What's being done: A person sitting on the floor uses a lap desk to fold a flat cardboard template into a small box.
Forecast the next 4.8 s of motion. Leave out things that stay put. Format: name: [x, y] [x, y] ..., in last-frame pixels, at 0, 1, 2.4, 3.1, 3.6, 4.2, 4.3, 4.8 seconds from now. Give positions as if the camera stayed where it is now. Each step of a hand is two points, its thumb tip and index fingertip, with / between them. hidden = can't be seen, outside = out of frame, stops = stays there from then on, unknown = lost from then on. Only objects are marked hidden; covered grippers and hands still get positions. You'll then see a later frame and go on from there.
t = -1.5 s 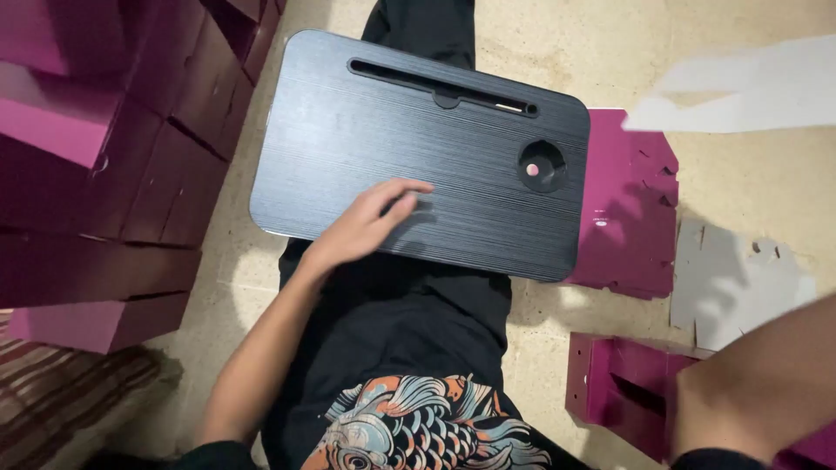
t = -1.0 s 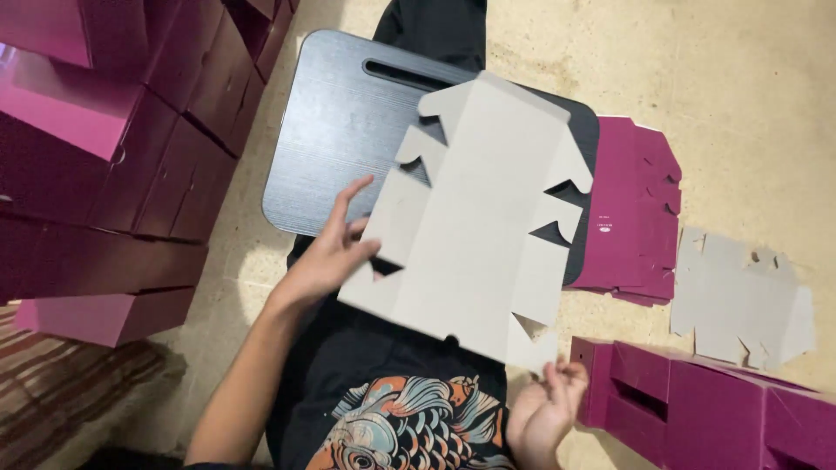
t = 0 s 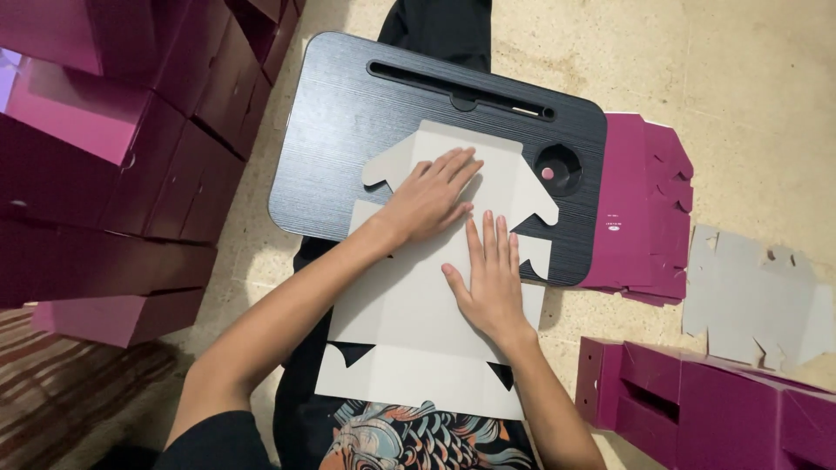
left hand: [468, 206]/[475, 166] [469, 202]/[469, 165] [465, 199]/[464, 152] [461, 199]/[461, 149] [466, 194]/[439, 148] [467, 181]/[463, 149] [462, 172]/[453, 146] [430, 166]/[427, 139]
right hand: [442, 266]/[467, 222] [473, 226]/[474, 210] [473, 176]/[476, 151] [466, 175]/[468, 150] [474, 183]/[481, 153] stops

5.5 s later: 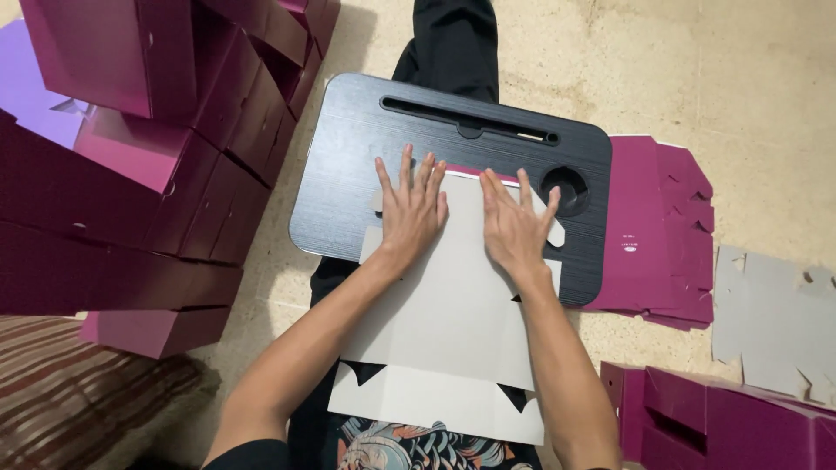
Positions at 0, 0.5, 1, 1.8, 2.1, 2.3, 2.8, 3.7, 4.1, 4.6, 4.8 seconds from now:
white and magenta cardboard box template: [453, 300] [452, 303] [442, 299] [448, 291] [445, 287] [446, 287] [448, 286] [446, 287] [454, 285] [464, 286] [465, 286]
left hand: [441, 195]/[439, 164] [440, 196]/[438, 167] [439, 201]/[438, 172] [479, 197]/[479, 170] [495, 201]/[487, 159] [502, 209]/[492, 158] [507, 212]/[495, 158] [484, 193]/[490, 182] [490, 196]/[503, 181] [509, 197]/[509, 190] [508, 207]/[509, 189]
right hand: [487, 195]/[482, 175] [513, 209]/[520, 187] [500, 201]/[510, 179] [543, 227]/[548, 217] [545, 227]/[548, 215] [546, 227]/[548, 215] [549, 228]/[551, 214] [478, 234]/[480, 216] [497, 231]/[493, 218] [536, 176]/[551, 154] [532, 167]/[550, 140]

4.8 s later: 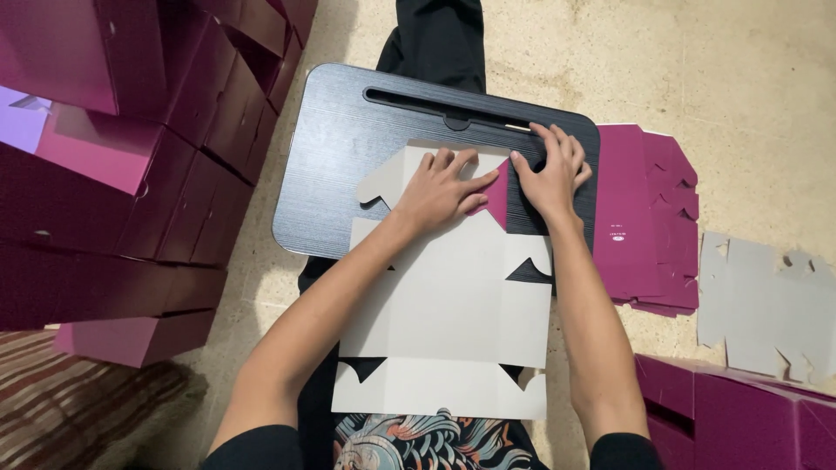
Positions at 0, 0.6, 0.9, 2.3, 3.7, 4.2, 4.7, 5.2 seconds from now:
right hand: [514, 155]/[532, 127] [509, 157]/[542, 122] [507, 171]/[544, 124] [494, 225]/[529, 164] [508, 159]/[536, 116] [499, 210]/[529, 154] [500, 224]/[507, 172] [503, 224]/[509, 160]

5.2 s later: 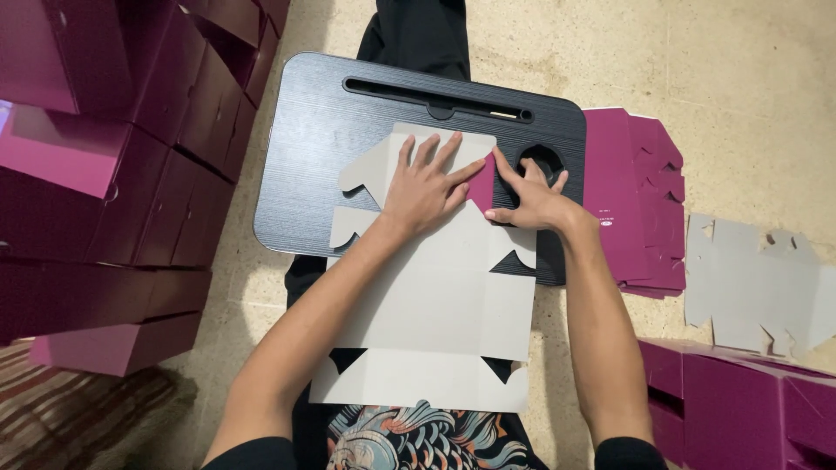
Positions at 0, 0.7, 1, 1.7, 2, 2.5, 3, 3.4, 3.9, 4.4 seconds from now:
left hand: [466, 184]/[481, 164] [469, 178]/[479, 162] [460, 161]/[471, 152] [351, 172]/[338, 148] [358, 174]/[366, 159] [406, 186]/[424, 172] [409, 187]/[424, 183] [408, 185]/[423, 185] [398, 151]/[404, 142] [404, 171]/[403, 144]
right hand: [494, 217]/[498, 151] [493, 225]/[494, 183] [418, 262]/[418, 245] [429, 198]/[453, 159] [432, 198]/[454, 160] [447, 167]/[458, 165] [432, 187]/[438, 169] [431, 186]/[434, 178] stops

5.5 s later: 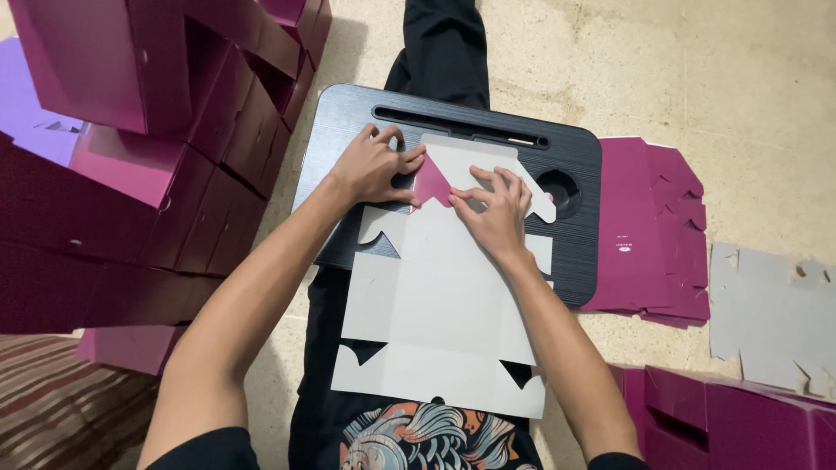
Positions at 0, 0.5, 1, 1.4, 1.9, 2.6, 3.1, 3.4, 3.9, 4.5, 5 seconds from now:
white and magenta cardboard box template: [451, 274] [448, 273] [449, 271] [451, 274] [451, 274] [447, 270] [448, 253] [442, 258] [450, 259] stops
left hand: [420, 204]/[421, 162] [422, 180]/[418, 166] [416, 208]/[421, 162] [418, 209]/[420, 167] [418, 207]/[419, 171] [443, 213]/[430, 138] [385, 172]/[347, 105] [391, 178]/[404, 162] [377, 201]/[404, 207] [471, 256]/[486, 228] [469, 258]/[487, 227]
right hand: [449, 198]/[453, 197] [450, 198]/[453, 197] [450, 198]/[452, 197] [449, 197]/[453, 197] [449, 195]/[454, 197] [499, 199]/[513, 175] [530, 194]/[556, 189] [543, 191]/[547, 185] [545, 212]/[523, 215] [550, 214]/[520, 214] [486, 179]/[468, 159]

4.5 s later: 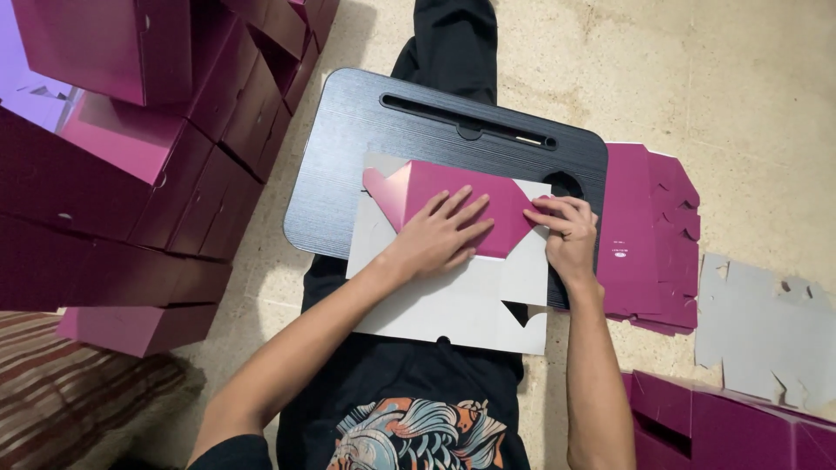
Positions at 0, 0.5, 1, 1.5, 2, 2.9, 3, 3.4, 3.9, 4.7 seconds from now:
right hand: [552, 213]/[523, 212] [491, 174]/[474, 153] [421, 154]/[437, 103] [414, 157]/[432, 103] [423, 162]/[441, 111] [490, 174]/[506, 127] [492, 174]/[509, 128] [504, 176]/[512, 128] [468, 148]/[495, 103] [500, 173]/[553, 129]

